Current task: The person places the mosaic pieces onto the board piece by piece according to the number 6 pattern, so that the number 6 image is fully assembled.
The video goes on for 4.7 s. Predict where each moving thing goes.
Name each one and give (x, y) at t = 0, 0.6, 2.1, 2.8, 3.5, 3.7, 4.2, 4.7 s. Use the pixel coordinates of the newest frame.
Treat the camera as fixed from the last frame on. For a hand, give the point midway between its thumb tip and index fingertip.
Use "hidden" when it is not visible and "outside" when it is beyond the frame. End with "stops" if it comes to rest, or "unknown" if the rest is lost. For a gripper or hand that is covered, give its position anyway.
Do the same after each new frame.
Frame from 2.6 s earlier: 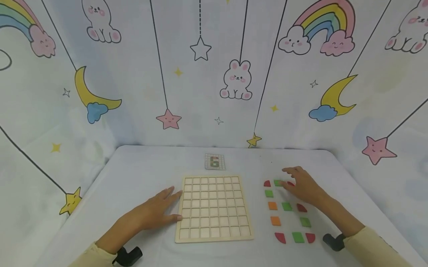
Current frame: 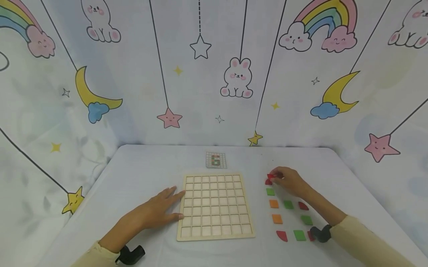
red quarter-circle mosaic piece: (271, 177) (240, 180) (221, 185) stops
right hand: (273, 179) (241, 181) (222, 188) (248, 177) (279, 180) stops

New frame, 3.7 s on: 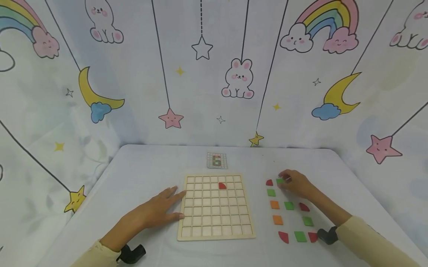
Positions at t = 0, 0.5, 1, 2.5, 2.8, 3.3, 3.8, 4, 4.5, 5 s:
green square mosaic piece: (281, 182) (281, 181) (280, 181) (227, 178) (218, 181) (215, 185) stops
right hand: (282, 182) (283, 183) (282, 182) (228, 180) (218, 183) (216, 187) (215, 188) (216, 188) (227, 184) (260, 178)

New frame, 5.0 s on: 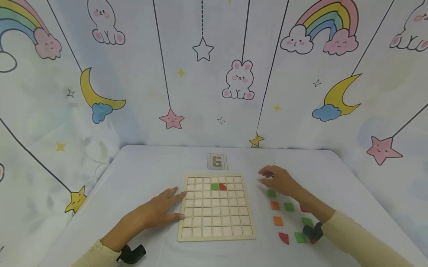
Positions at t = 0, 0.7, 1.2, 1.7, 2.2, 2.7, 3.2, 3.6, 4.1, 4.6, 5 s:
red quarter-circle mosaic piece: (270, 184) (269, 184) (270, 183) (263, 180) (241, 177) (217, 179) (208, 184) stops
right hand: (260, 179) (272, 185) (272, 185) (265, 181) (243, 178) (219, 180) (209, 185) (207, 187) (207, 188) (208, 189) (212, 188)

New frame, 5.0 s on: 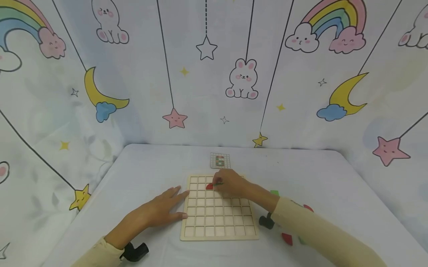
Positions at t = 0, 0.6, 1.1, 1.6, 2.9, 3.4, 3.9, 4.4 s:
green square mosaic piece: (274, 193) (274, 193) (274, 193) (274, 193) (274, 192) (261, 187) (234, 187) (216, 189)
right hand: (214, 188) (219, 188) (231, 182) (266, 179) (276, 194) (263, 188) (235, 189) (216, 190)

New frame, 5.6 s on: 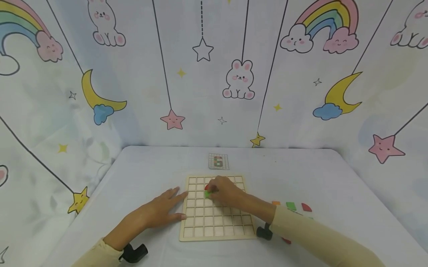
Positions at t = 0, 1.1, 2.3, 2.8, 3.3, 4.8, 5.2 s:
red quarter-circle mosaic piece: (306, 208) hidden (306, 206) (306, 204) (292, 195) (226, 198) (225, 200)
right hand: (209, 196) (246, 189) (306, 207) (306, 207) (291, 200) (226, 204) (225, 205)

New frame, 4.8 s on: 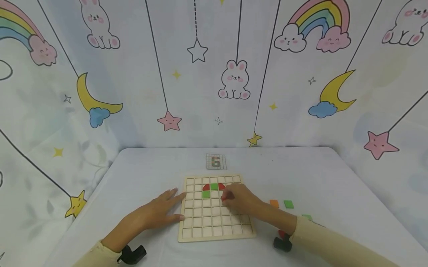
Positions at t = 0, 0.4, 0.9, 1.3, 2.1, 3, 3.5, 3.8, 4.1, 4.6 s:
green square mosaic piece: (289, 204) (289, 204) (289, 204) (289, 204) (289, 204) (289, 204) (289, 204) (289, 203) (286, 200) (269, 192)
right hand: (224, 203) (223, 205) (222, 205) (223, 206) (271, 190) (291, 205) (292, 205) (291, 205) (288, 202) (272, 194)

